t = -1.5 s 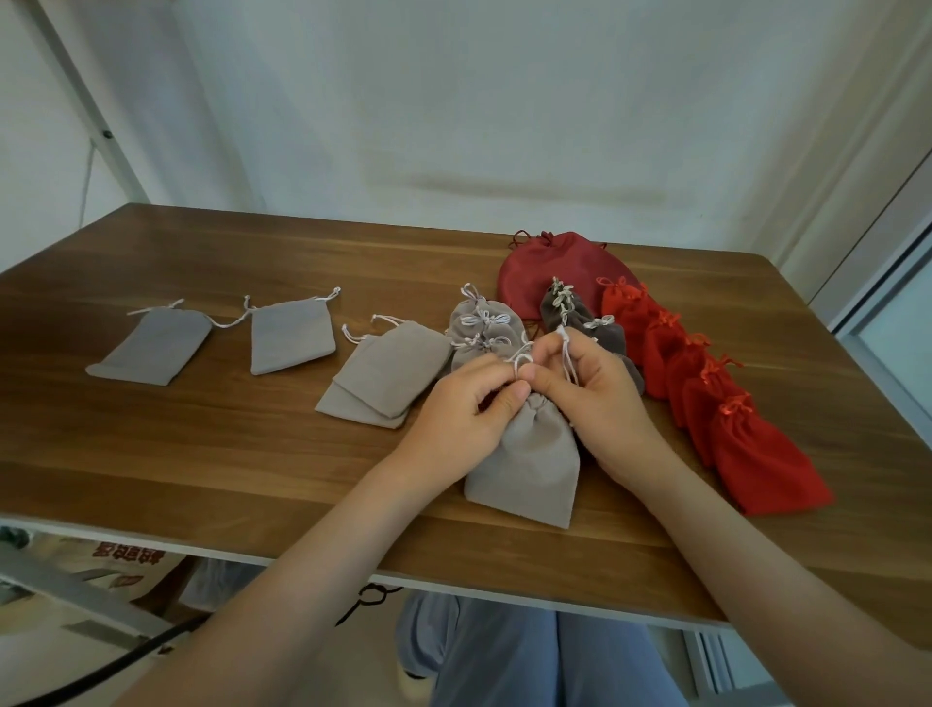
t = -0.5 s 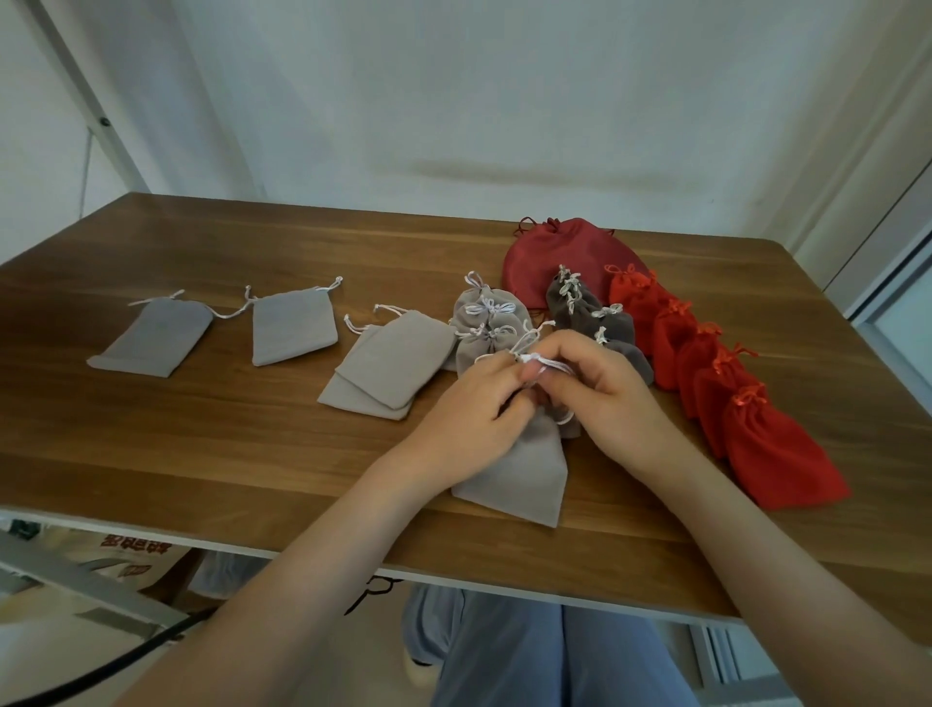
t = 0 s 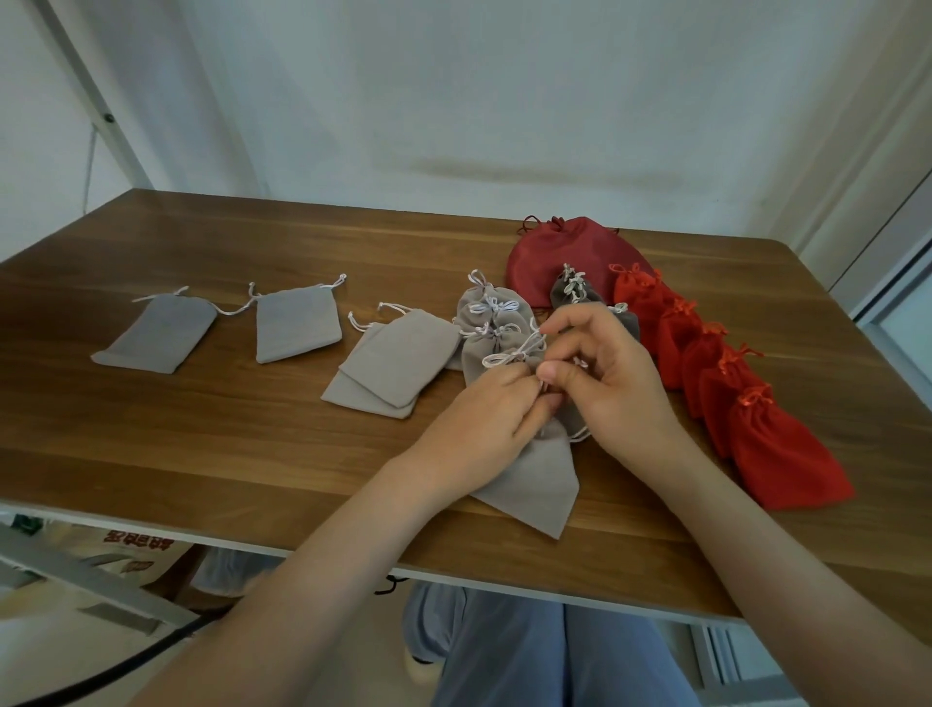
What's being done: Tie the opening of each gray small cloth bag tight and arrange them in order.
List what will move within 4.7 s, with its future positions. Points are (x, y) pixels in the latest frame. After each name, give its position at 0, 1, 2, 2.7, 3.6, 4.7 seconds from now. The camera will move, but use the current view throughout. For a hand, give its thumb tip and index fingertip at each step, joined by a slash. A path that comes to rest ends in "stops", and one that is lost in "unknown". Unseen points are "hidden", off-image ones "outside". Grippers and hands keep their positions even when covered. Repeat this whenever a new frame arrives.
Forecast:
light gray drawstring pouch: (533, 474) (514, 429) (525, 437) (529, 444) (521, 440) (533, 441)
left hand: (558, 391)/(557, 396) (513, 333)/(546, 348) (514, 345)/(535, 346) (527, 352)/(532, 364) (526, 345)/(535, 361) (535, 359)/(548, 346)
right hand: (539, 363)/(539, 333) (534, 381)/(540, 401) (530, 368)/(522, 356) (539, 358)/(531, 350) (512, 376)/(513, 382) (538, 361)/(528, 376)

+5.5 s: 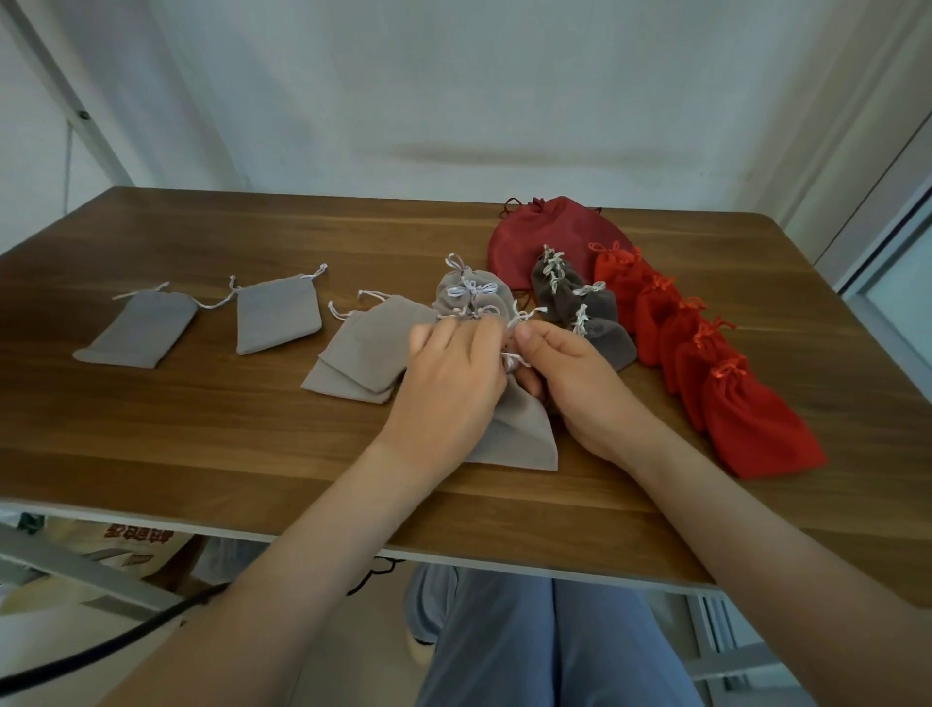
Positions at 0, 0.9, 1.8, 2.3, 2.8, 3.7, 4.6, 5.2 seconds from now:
light gray drawstring pouch: (517, 426) (495, 416) (499, 421) (507, 413) (519, 402) (491, 387) (490, 352) (490, 352)
light gray drawstring pouch: (376, 343) (376, 343) (376, 343) (376, 343) (376, 343) (381, 324) (495, 297) (542, 449)
left hand: (496, 348)/(496, 342) (508, 339)/(457, 315) (496, 344)/(504, 333) (488, 349)/(490, 346) (480, 347)/(476, 360) (397, 327)/(399, 330) (442, 293)/(425, 220) (504, 362)/(496, 381)
right hand: (512, 326)/(506, 365) (509, 336)/(506, 370) (513, 333)/(516, 368) (536, 322)/(527, 348) (513, 340)/(526, 320) (492, 395)/(481, 364) (552, 280)/(535, 263) (557, 377)/(554, 400)

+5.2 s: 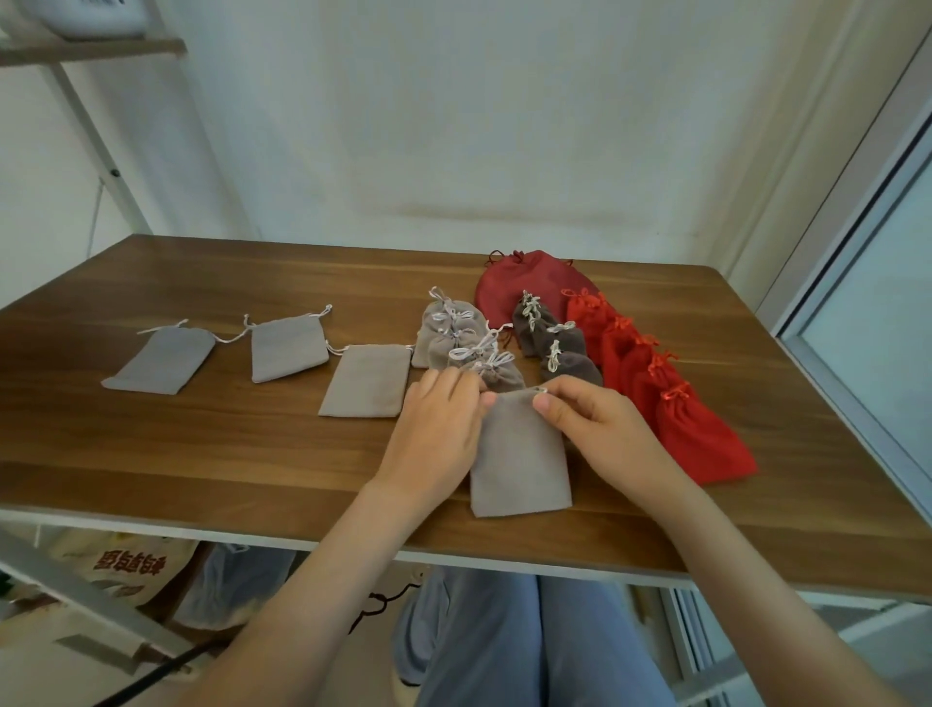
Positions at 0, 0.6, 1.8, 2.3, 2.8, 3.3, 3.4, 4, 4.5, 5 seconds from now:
light gray drawstring pouch: (520, 452) (517, 447) (526, 456) (541, 449) (550, 460) (545, 447) (548, 450) (518, 427) (512, 439) (519, 449)
left hand: (489, 386)/(482, 404) (462, 362)/(444, 419) (507, 358)/(504, 362) (532, 386)/(532, 397) (528, 392)/(524, 416) (528, 386)/(519, 399) (530, 391)/(521, 400) (506, 361)/(525, 361) (497, 358)/(522, 363) (502, 368)/(496, 360)
right hand: (533, 398)/(531, 418) (567, 380)/(567, 413) (512, 381)/(510, 383) (530, 365)/(525, 373) (530, 380)/(523, 379) (531, 376)/(525, 369) (531, 380)/(523, 377) (514, 377)/(504, 351) (521, 377)/(530, 408) (540, 354)/(552, 395)

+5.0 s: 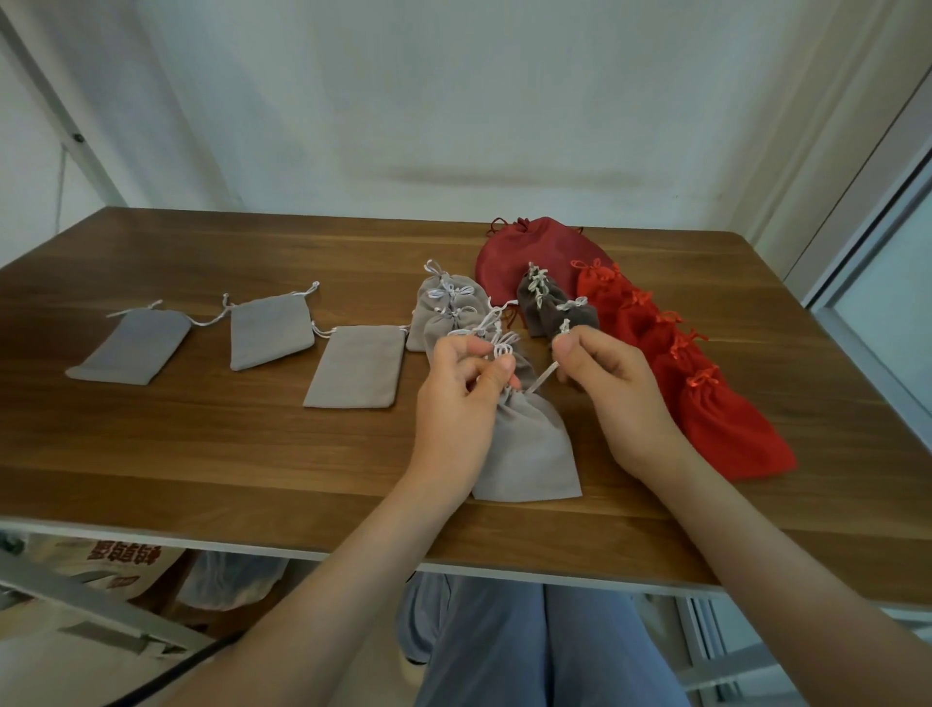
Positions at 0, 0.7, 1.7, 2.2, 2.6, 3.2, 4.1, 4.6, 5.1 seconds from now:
light gray drawstring pouch: (526, 449) (537, 457) (543, 449) (547, 454) (533, 451) (529, 445) (527, 455) (535, 459) (525, 454)
left hand: (506, 352)/(499, 344) (508, 364)/(533, 364) (518, 360)/(526, 330) (524, 364)/(536, 369) (516, 357)/(528, 358) (508, 345)/(529, 341) (513, 354)/(535, 352) (516, 377)/(528, 374) (507, 375)/(503, 387)
right hand: (550, 337)/(563, 382) (520, 377)/(523, 345) (529, 361)/(515, 369) (538, 364)/(534, 363) (511, 382)/(510, 369) (520, 371)/(505, 376) (516, 376)/(505, 385) (516, 380)/(508, 388) (527, 370)/(504, 376)

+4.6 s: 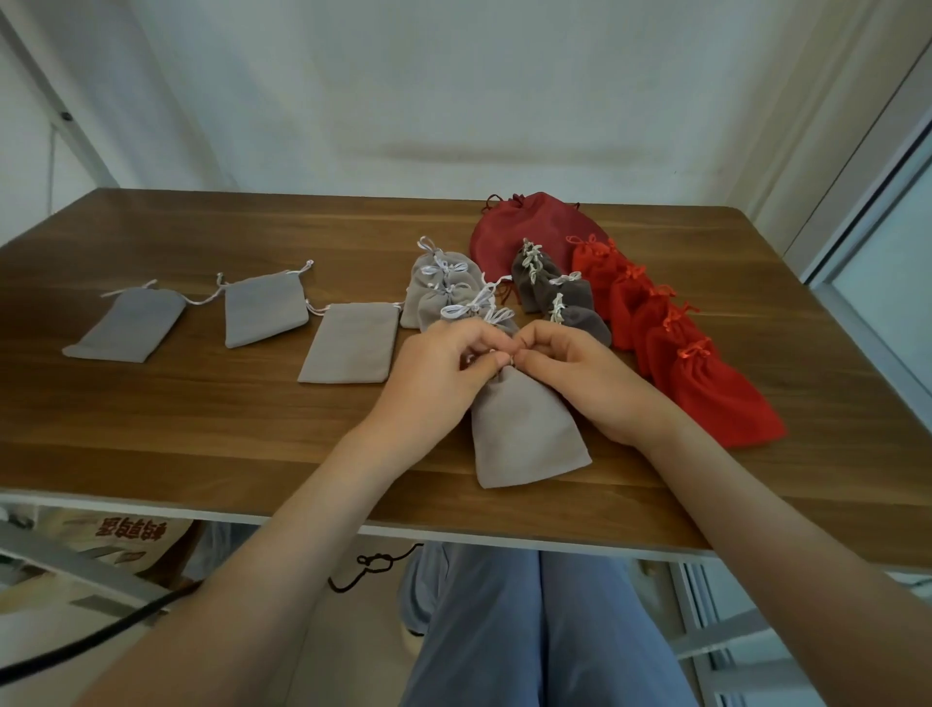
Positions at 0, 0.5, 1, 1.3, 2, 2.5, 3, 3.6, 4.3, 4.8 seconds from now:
light gray drawstring pouch: (526, 430) (515, 425) (509, 429) (507, 428) (500, 429) (508, 416) (509, 396) (482, 371) (461, 388) (461, 388)
light gray drawstring pouch: (351, 343) (351, 343) (351, 343) (351, 343) (351, 343) (351, 343) (351, 343) (334, 338) (374, 269) (498, 352)
left hand: (508, 350)/(519, 347) (498, 348)/(495, 360) (497, 352)/(498, 351) (497, 335)/(496, 354) (501, 331)/(469, 340) (486, 342)/(482, 346) (472, 337)/(464, 354) (407, 336)/(398, 303) (374, 286)/(365, 315) (431, 287)/(434, 245)
right hand: (507, 354)/(500, 362) (519, 344)/(496, 349) (510, 352)/(508, 363) (506, 354)/(498, 355) (508, 350)/(508, 362) (518, 339)/(518, 350) (511, 337)/(520, 315) (501, 368)/(488, 344) (457, 330)/(456, 285) (521, 310)/(558, 247)

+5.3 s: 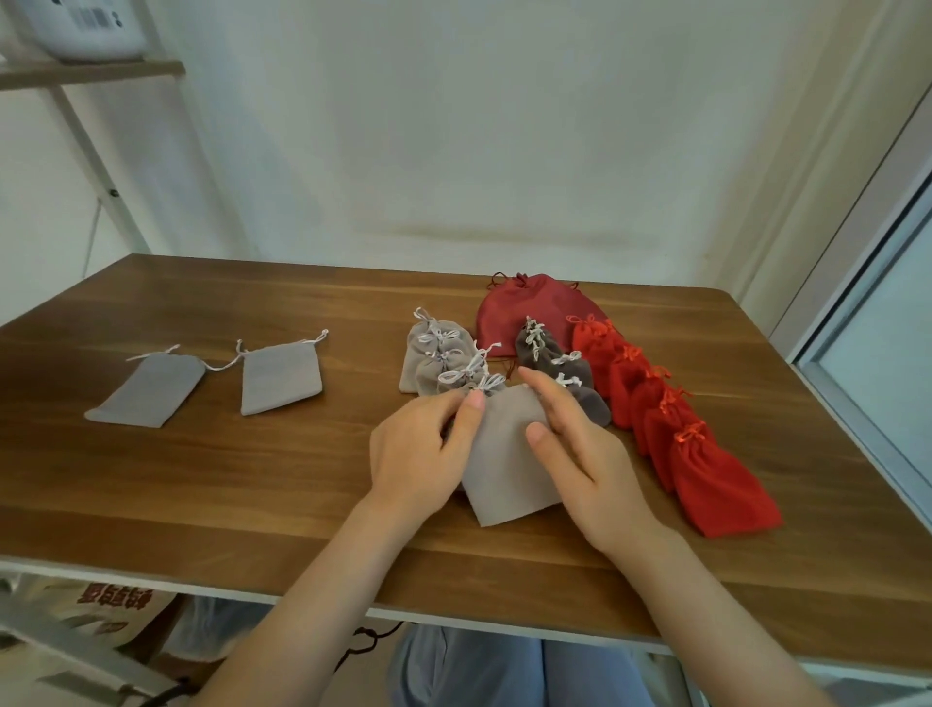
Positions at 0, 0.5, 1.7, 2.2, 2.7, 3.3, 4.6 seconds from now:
light gray drawstring pouch: (508, 456) (523, 473) (511, 481) (492, 508) (510, 507) (539, 489) (534, 528)
left hand: (479, 392)/(461, 443) (483, 388)/(448, 455) (492, 418)/(488, 455) (490, 406)/(473, 440) (497, 397)/(496, 430) (513, 418)/(503, 421) (544, 458)/(532, 489)
right hand: (532, 421)/(523, 367) (553, 406)/(541, 381) (502, 442)/(488, 402) (473, 477)/(470, 468) (494, 446)/(505, 460) (524, 418)/(517, 425) (535, 427)/(532, 434)

